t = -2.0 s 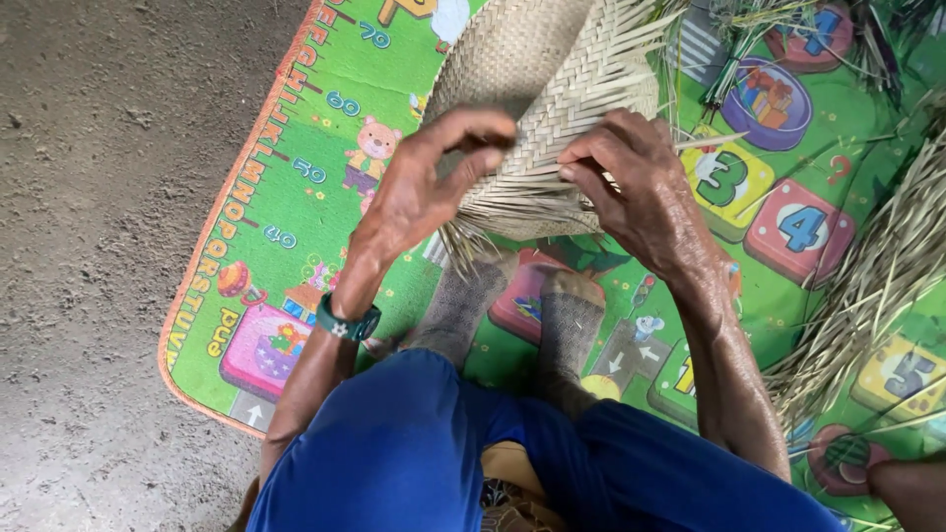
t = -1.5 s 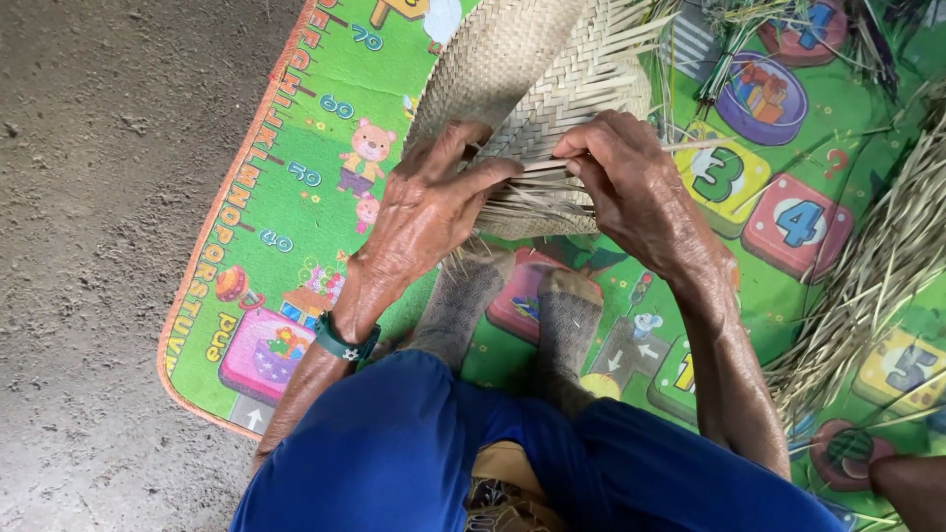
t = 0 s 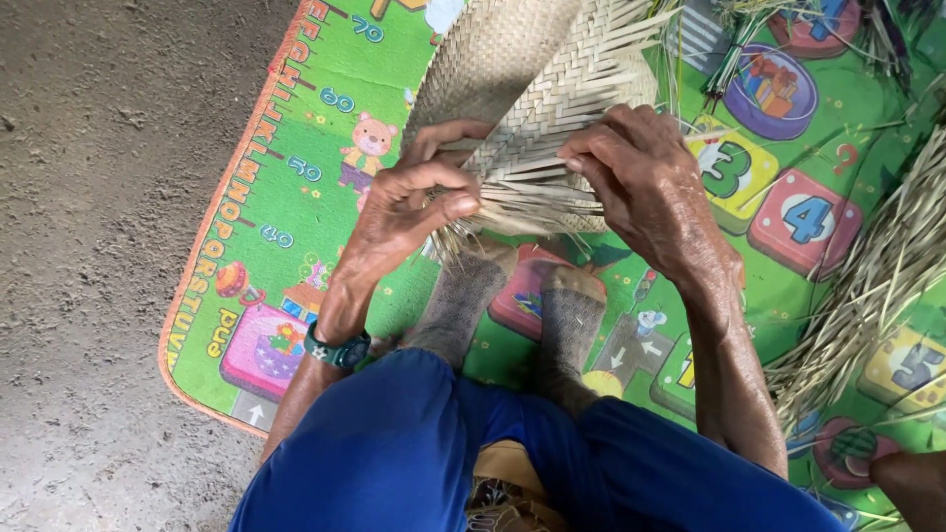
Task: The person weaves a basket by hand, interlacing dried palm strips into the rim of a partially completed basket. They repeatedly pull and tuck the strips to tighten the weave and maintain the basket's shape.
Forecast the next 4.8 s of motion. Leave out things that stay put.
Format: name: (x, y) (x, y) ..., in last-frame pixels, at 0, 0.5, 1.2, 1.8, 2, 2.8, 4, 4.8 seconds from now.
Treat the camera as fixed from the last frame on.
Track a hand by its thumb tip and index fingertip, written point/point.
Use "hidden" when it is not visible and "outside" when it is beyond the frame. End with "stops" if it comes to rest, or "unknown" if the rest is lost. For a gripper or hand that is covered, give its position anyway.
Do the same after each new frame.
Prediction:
single dried palm strip: (565, 161) (560, 162) (564, 162) (569, 160) (587, 157) (591, 152) (596, 152) (607, 158)
left hand: (476, 201)/(478, 200) (468, 193)/(468, 199) (488, 192)/(493, 195) (479, 187)/(473, 189) (477, 189)/(468, 196) (471, 187)/(462, 201) (483, 175)/(470, 193) (506, 177)/(487, 188)
right hand: (567, 155)/(567, 157) (567, 158)/(564, 159) (569, 161)/(567, 159) (563, 166)/(574, 165) (564, 166)/(576, 158) (545, 166)/(600, 154) (541, 166)/(605, 154) (551, 171)/(618, 160)

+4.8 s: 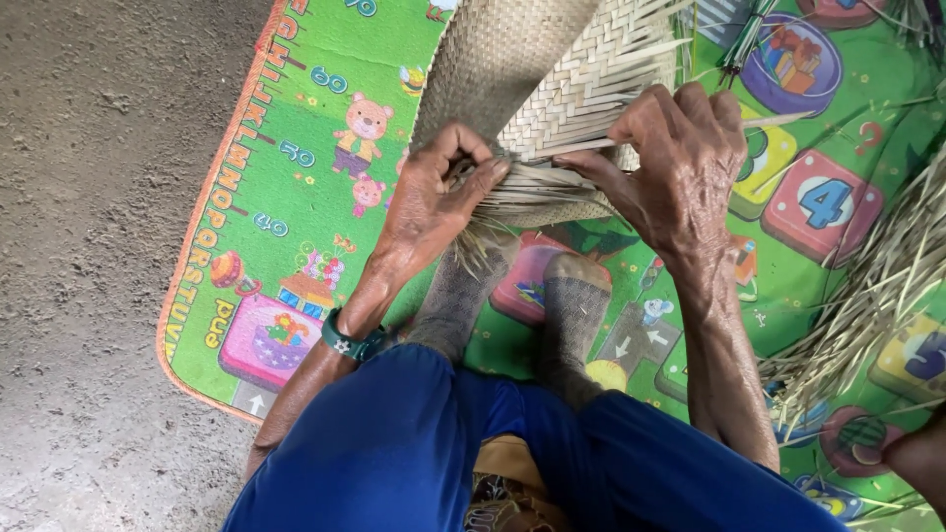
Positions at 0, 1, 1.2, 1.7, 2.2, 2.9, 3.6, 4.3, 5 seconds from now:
single dried palm strip: (615, 142) (627, 141) (638, 112) (637, 115) (618, 196) (590, 174) (702, 74) (695, 78) (677, 57)
left hand: (506, 163)/(485, 175) (491, 162)/(486, 168) (494, 165)/(489, 172) (504, 162)/(496, 166) (511, 150)/(508, 108) (534, 153)/(524, 135) (545, 170)/(528, 167) (528, 159)/(521, 164) (492, 104)/(503, 141)
right hand: (554, 156)/(627, 144) (555, 156)/(644, 148) (592, 144)/(651, 140) (576, 138)/(640, 139) (587, 176)/(586, 159) (590, 149)/(577, 145) (715, 75)/(701, 84) (693, 59)/(686, 76) (688, 59)/(674, 67)

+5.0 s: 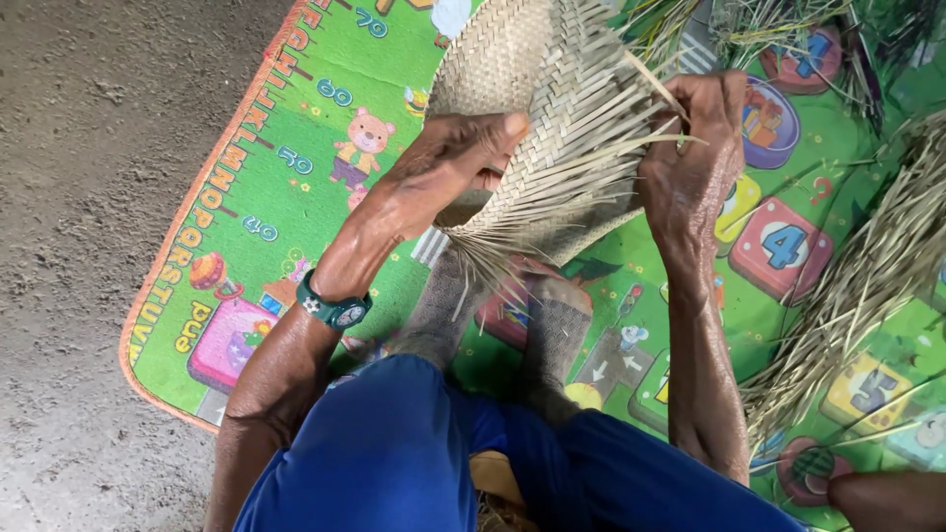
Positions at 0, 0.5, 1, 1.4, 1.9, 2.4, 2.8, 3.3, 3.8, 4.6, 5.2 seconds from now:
partly woven palm basket: (541, 124) (545, 120) (544, 119) (555, 121) (549, 122) (549, 123) (543, 125) (558, 127) stops
single dried palm strip: (674, 103) (694, 90) (664, 165) (621, 265) (628, 155) (639, 153) (618, 151) (585, 155) (591, 157) (610, 157) (609, 154)
left hand: (515, 127)/(516, 163) (555, 181)/(537, 113) (556, 181)/(551, 116) (572, 173)/(556, 117) (535, 148)/(557, 129) (531, 151)/(558, 145) (542, 159)/(568, 161) (507, 161)/(525, 130) (536, 182)/(541, 172) (533, 175)/(515, 180) (491, 182)/(491, 187)
right hand: (683, 106)/(671, 112) (710, 106)/(707, 77) (644, 155)/(636, 140) (578, 239)/(570, 240) (676, 142)/(609, 133) (684, 134)/(626, 132) (637, 146)/(607, 144) (616, 153)/(613, 159) (617, 153)/(613, 153) (592, 168)/(602, 155) (588, 155)/(616, 158)

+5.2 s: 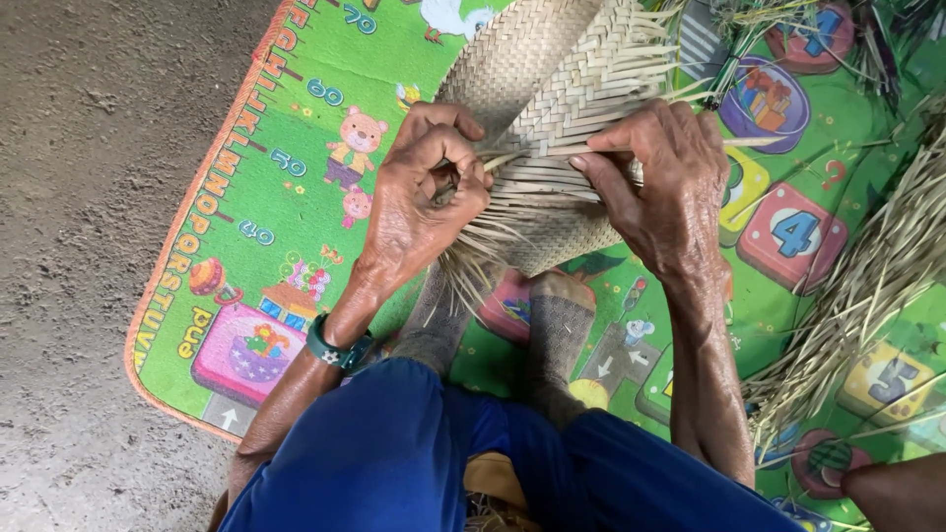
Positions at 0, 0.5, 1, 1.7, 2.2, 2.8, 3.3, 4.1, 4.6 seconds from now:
single dried palm strip: (594, 148) (601, 147) (606, 146) (613, 148) (612, 150) (614, 149) (624, 154) (615, 179) (606, 188)
left hand: (473, 181)/(471, 188) (475, 163)/(468, 178) (483, 177)/(468, 181) (471, 155)/(477, 169) (503, 157)/(494, 164) (491, 152)/(476, 168) (505, 158)/(484, 171) (519, 159)/(500, 159) (550, 198)/(532, 173)
right hand: (573, 150)/(602, 152) (566, 150)/(613, 150) (565, 147)/(616, 147) (563, 154)/(623, 149) (558, 154)/(620, 151) (561, 152)/(622, 153) (559, 160)/(644, 160) (583, 163)/(592, 145) (588, 176)/(581, 166)

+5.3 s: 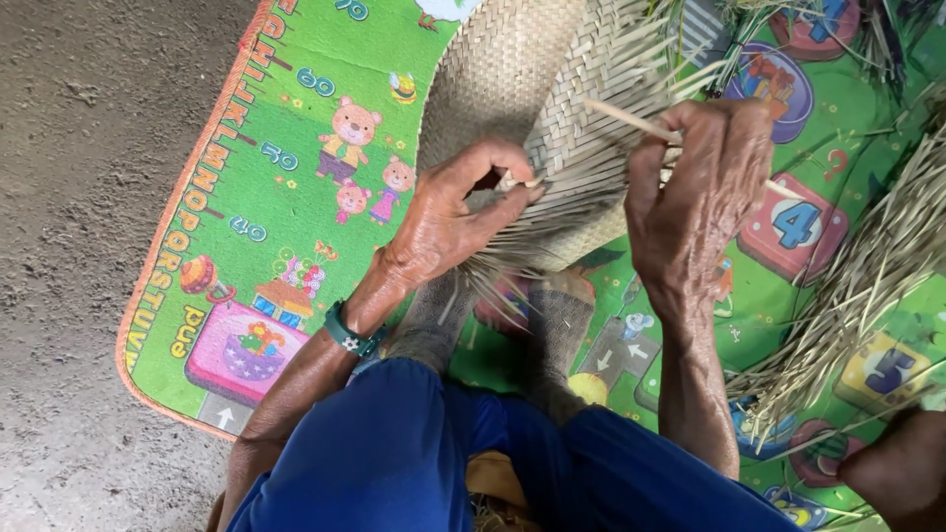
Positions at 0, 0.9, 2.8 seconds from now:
partly woven palm basket: (541, 121) (548, 127) outside
single dried palm strip: (674, 137) (672, 132) outside
left hand: (532, 188)/(526, 182) (541, 206)/(547, 159) unknown
right hand: (669, 137)/(675, 134) (679, 136)/(664, 125) outside

